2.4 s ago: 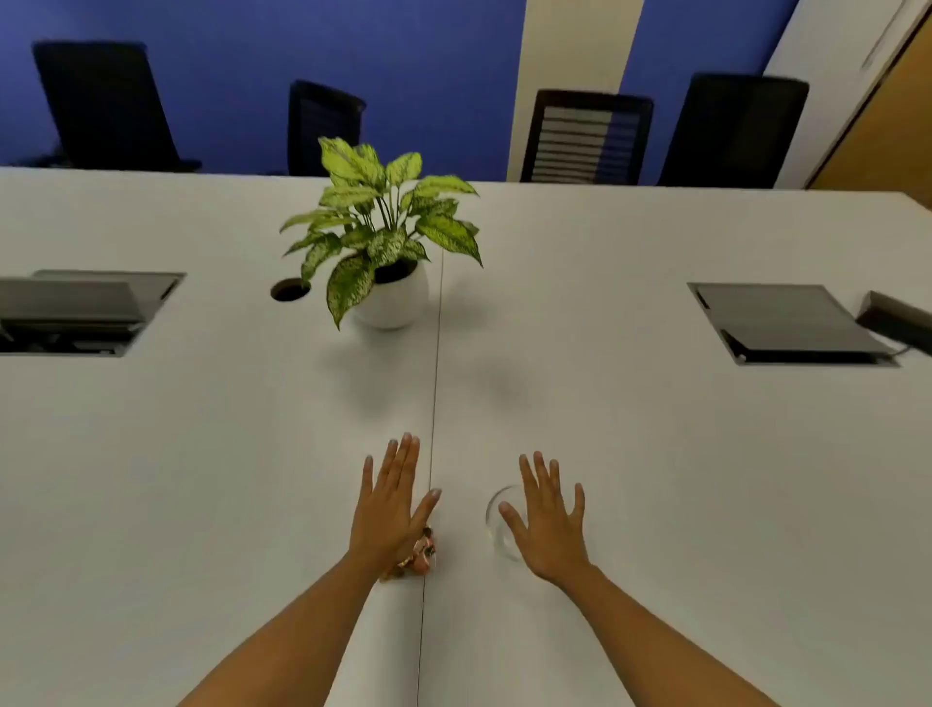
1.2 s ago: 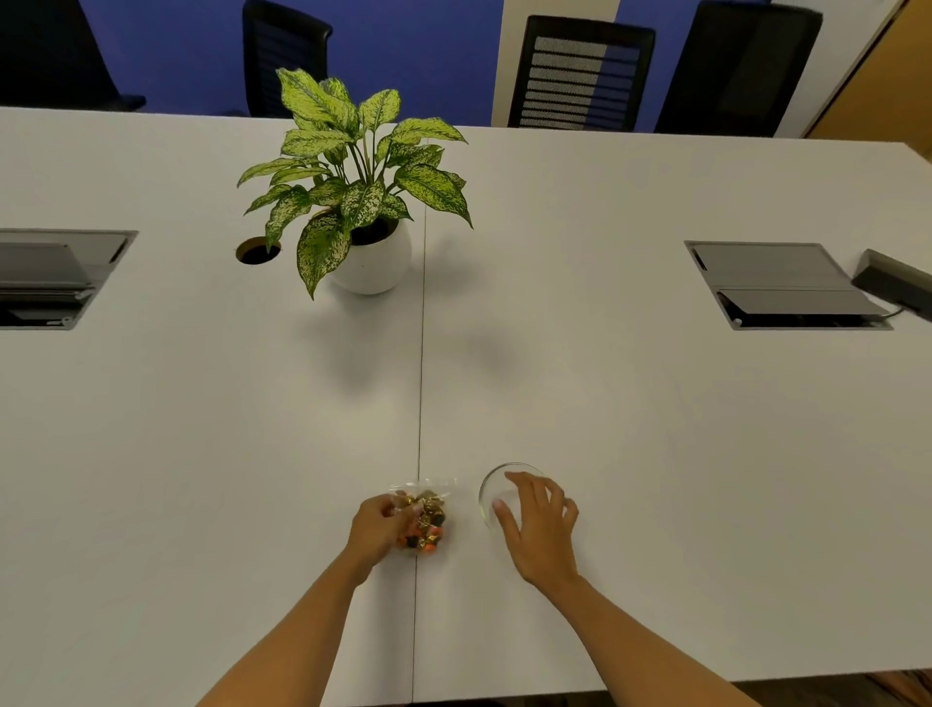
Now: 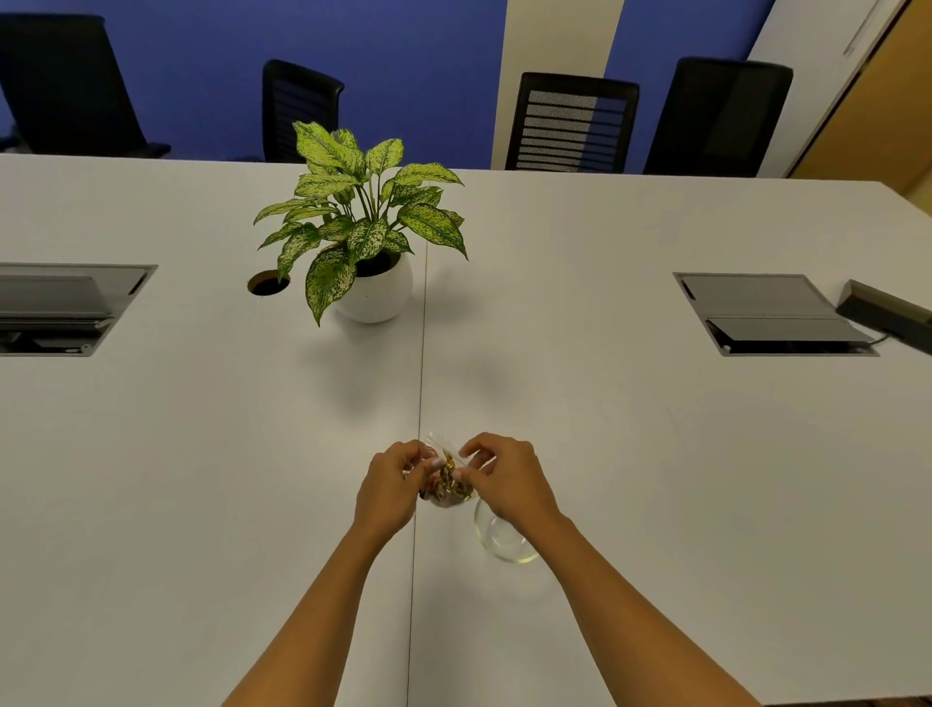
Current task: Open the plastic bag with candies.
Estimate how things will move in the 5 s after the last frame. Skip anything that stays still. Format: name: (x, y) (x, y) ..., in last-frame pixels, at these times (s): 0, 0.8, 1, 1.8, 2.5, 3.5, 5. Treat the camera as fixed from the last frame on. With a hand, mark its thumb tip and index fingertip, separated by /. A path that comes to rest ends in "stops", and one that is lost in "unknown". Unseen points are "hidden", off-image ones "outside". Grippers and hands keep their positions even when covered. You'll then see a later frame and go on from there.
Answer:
clear plastic bag: (446, 474) (448, 480) (443, 461) (459, 488) (460, 463) (465, 475) (474, 490)
orange and gold wrapped candies: (446, 484) hidden hidden hidden hidden hidden (474, 491)
left hand: (438, 453)/(436, 462) (450, 448)/(456, 462) (440, 463)/(450, 463) (466, 469)/(459, 474) (459, 471)/(464, 482) (464, 487)/(471, 490) (447, 474)/(445, 474)
right hand: (456, 471)/(461, 454) (454, 466)/(447, 471) (449, 473)/(439, 466) (473, 467)/(465, 473) (464, 467)/(472, 479) (480, 482)/(471, 490) (509, 466)/(512, 475)

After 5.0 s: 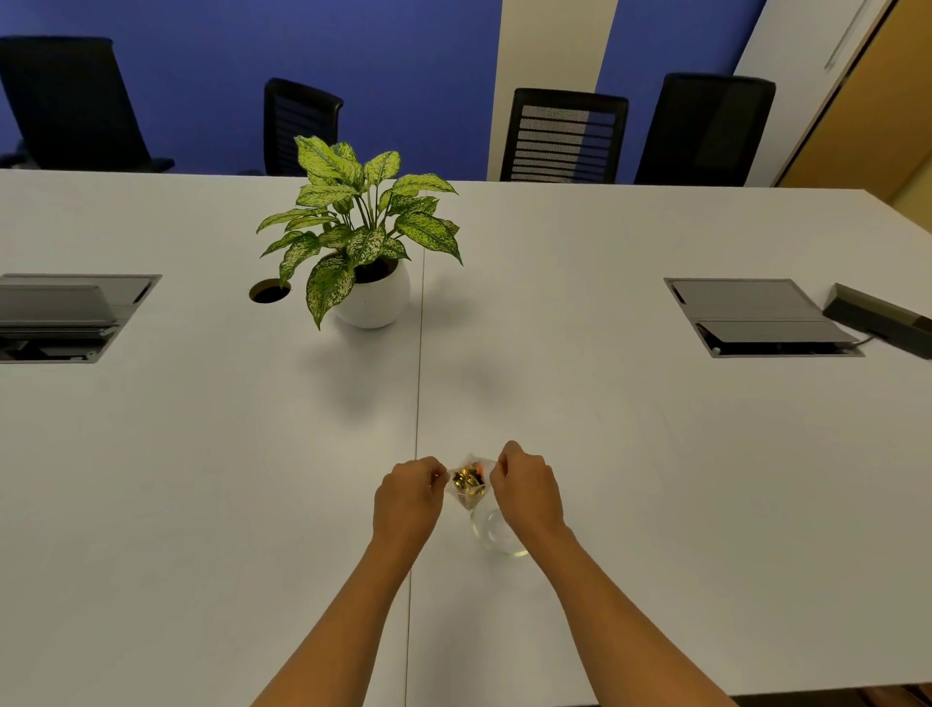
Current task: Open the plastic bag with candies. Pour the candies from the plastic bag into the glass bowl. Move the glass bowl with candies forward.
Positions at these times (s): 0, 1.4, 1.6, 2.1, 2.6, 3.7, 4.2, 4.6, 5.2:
clear plastic bag: (469, 481) (480, 495) (483, 493) (494, 492) (497, 495) (435, 515) (378, 552) stops
orange and gold wrapped candies: (467, 480) (480, 499) (490, 503) (500, 530) (500, 530) (500, 530) (500, 530) (499, 523) (507, 514)
left hand: (443, 468)/(441, 469) (455, 471)/(474, 473) (458, 470)/(473, 471) (466, 469)/(475, 469) (483, 466)/(492, 475) (398, 530)/(401, 525) (370, 595)/(366, 596) (386, 565)/(346, 547) (496, 558)/(470, 489)
right hand: (502, 459)/(506, 469) (519, 484)/(517, 485) (521, 488)/(519, 491) (529, 497)/(523, 496) (529, 503)/(523, 501) (464, 493)/(463, 486) (483, 547)/(488, 514) (492, 555)/(504, 517) (501, 560)/(534, 484)

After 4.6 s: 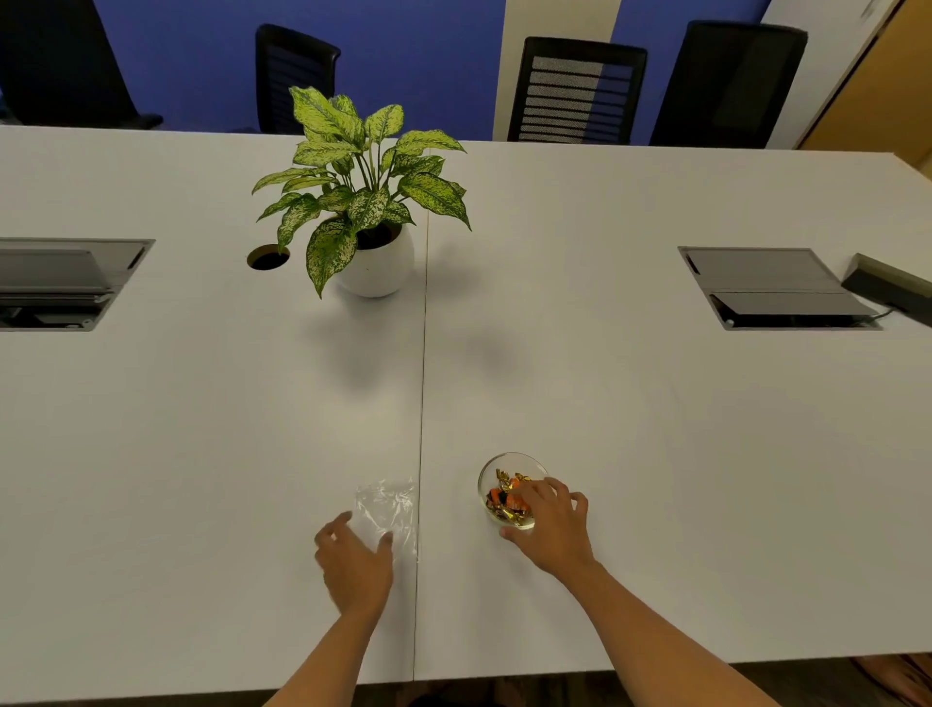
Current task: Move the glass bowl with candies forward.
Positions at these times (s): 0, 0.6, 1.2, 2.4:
glass bowl: (513, 488) (515, 487) (515, 414) (505, 263)
orange and gold wrapped candies: (510, 500) (517, 490) (518, 399) (508, 245)
left hand: (393, 536)/(352, 519) (503, 531)/(477, 462) (499, 455)/(490, 404) (498, 294)/(482, 262)
right hand: (499, 528)/(511, 490) (508, 533)/(543, 458) (504, 452)/(542, 387) (504, 296)/(525, 250)

